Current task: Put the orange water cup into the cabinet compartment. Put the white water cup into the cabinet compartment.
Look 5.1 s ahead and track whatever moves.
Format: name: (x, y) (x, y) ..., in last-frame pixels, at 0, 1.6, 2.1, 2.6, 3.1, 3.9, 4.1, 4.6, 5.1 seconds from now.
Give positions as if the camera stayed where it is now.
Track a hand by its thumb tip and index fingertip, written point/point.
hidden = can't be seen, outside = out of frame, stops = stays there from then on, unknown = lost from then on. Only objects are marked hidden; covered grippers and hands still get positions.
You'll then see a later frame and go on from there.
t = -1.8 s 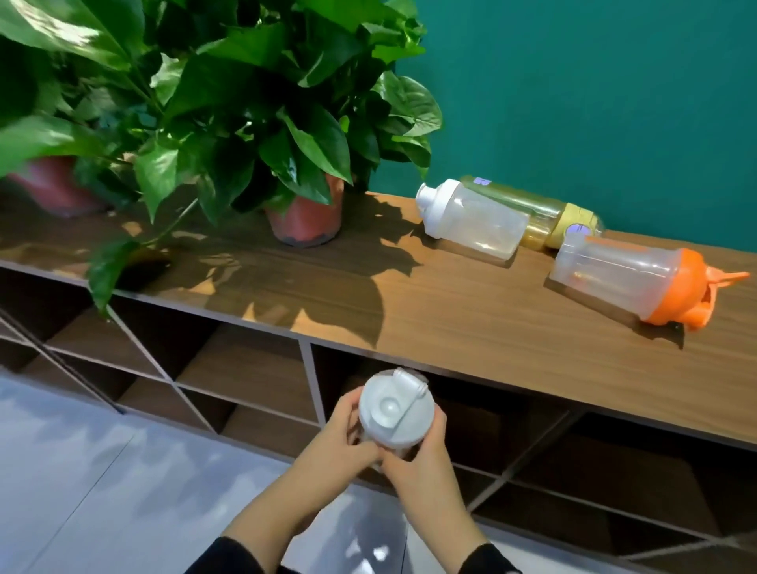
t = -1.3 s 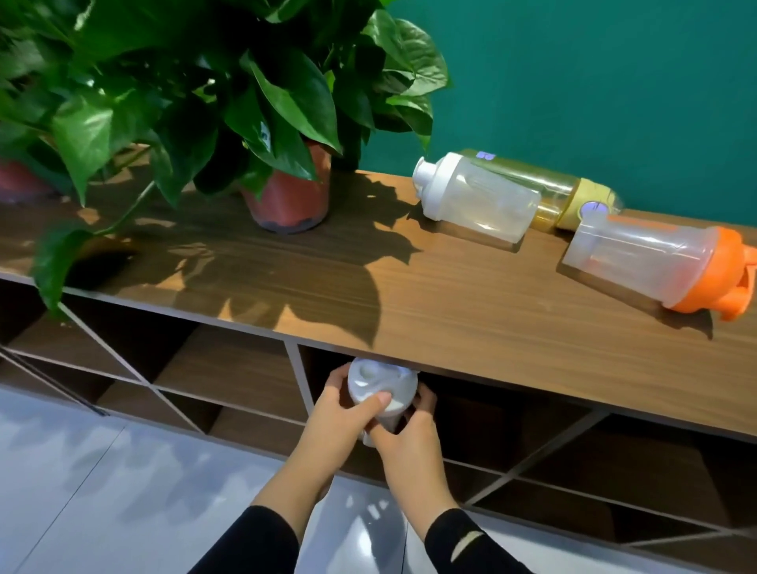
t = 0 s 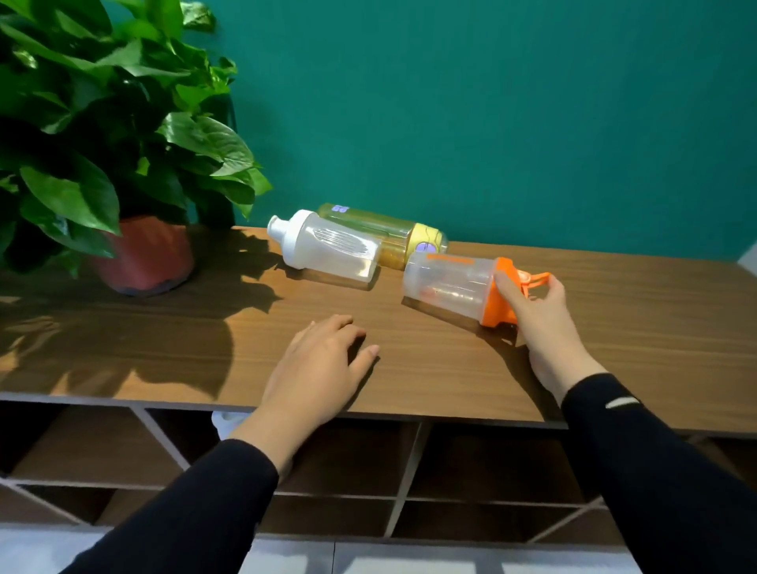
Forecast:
shaker cup with orange lid: (467, 289) (353, 460) (353, 455) stops
small frosted shaker cup with white lid: (328, 246) (328, 246) (328, 246) (328, 246) (328, 246) (319, 244) (344, 282) (575, 543) (475, 464)
left hand: (376, 341)/(365, 322) (365, 500)/(339, 456) unknown

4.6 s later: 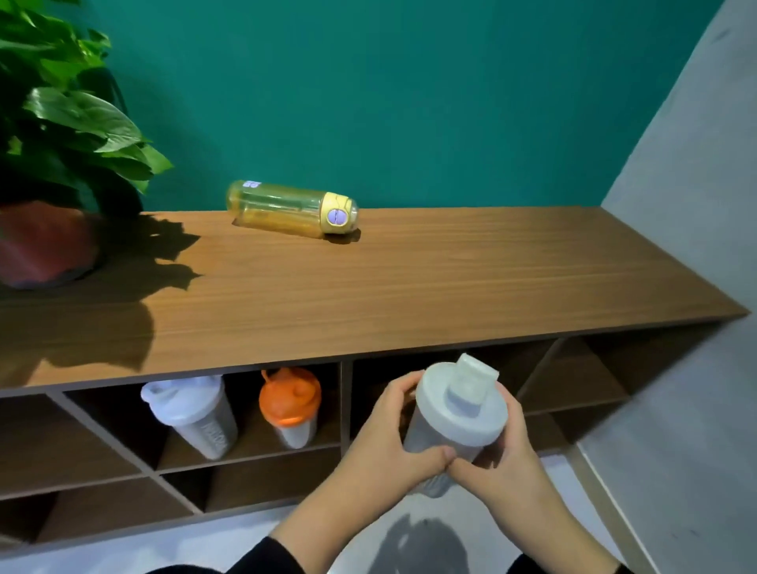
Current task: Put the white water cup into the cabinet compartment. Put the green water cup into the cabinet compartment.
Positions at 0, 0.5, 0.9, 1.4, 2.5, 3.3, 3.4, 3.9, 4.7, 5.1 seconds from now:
small frosted shaker cup with white lid: (453, 420) (397, 396) stops
yellow-green bottle with purple button: (292, 209) (292, 209) (292, 209) (292, 209) (301, 211) (507, 414) (497, 412) (473, 387) (467, 377) (469, 379)
left hand: (458, 451)/(438, 374) (402, 421)/(394, 395) (396, 414)/(388, 411) (382, 414)/(405, 413) (324, 234)/(321, 192) (525, 446)/(502, 360) (504, 436)/(484, 372) (477, 404)/(475, 390) (471, 390)/(471, 376) (470, 400)/(473, 404)
right hand: (433, 468)/(472, 379) (384, 425)/(408, 383) (393, 423)/(406, 390) (417, 389)/(435, 420) (372, 277)/(381, 260) (469, 502)/(500, 448) (476, 453)/(503, 385) (463, 413)/(477, 379) (469, 397)/(480, 370) (475, 396)/(483, 377)

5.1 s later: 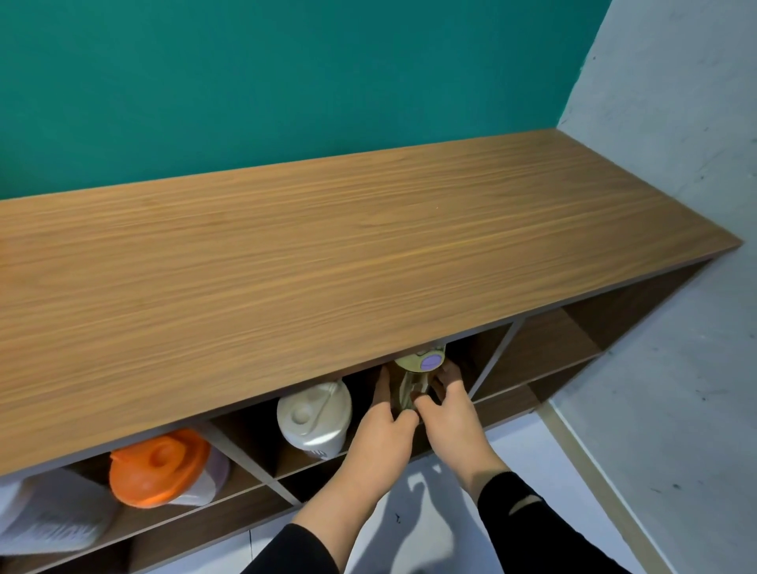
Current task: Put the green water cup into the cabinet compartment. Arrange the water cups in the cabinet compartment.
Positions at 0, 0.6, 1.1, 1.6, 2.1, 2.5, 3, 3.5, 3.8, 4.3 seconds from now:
large shaker cup with bluish-white lid: (43, 515) (43, 515) (43, 515) (43, 515) (43, 515) (43, 515) (43, 515) (33, 509) (28, 510) (33, 505)
left hand: (411, 415)/(414, 421) (367, 470)/(377, 461) (306, 473)/(301, 446) (313, 454)/(310, 461) (187, 530)/(205, 523) (155, 510)/(153, 463) (134, 528)/(150, 502) outside outside outside
right hand: (421, 402)/(430, 372) (405, 432)/(405, 458) (338, 437)/(331, 414) (352, 432)/(338, 403) (210, 530)/(202, 528) (194, 496)/(215, 459) (191, 522)/(206, 506) (53, 563)/(66, 477) (58, 537)/(75, 459) (76, 538)/(97, 468)

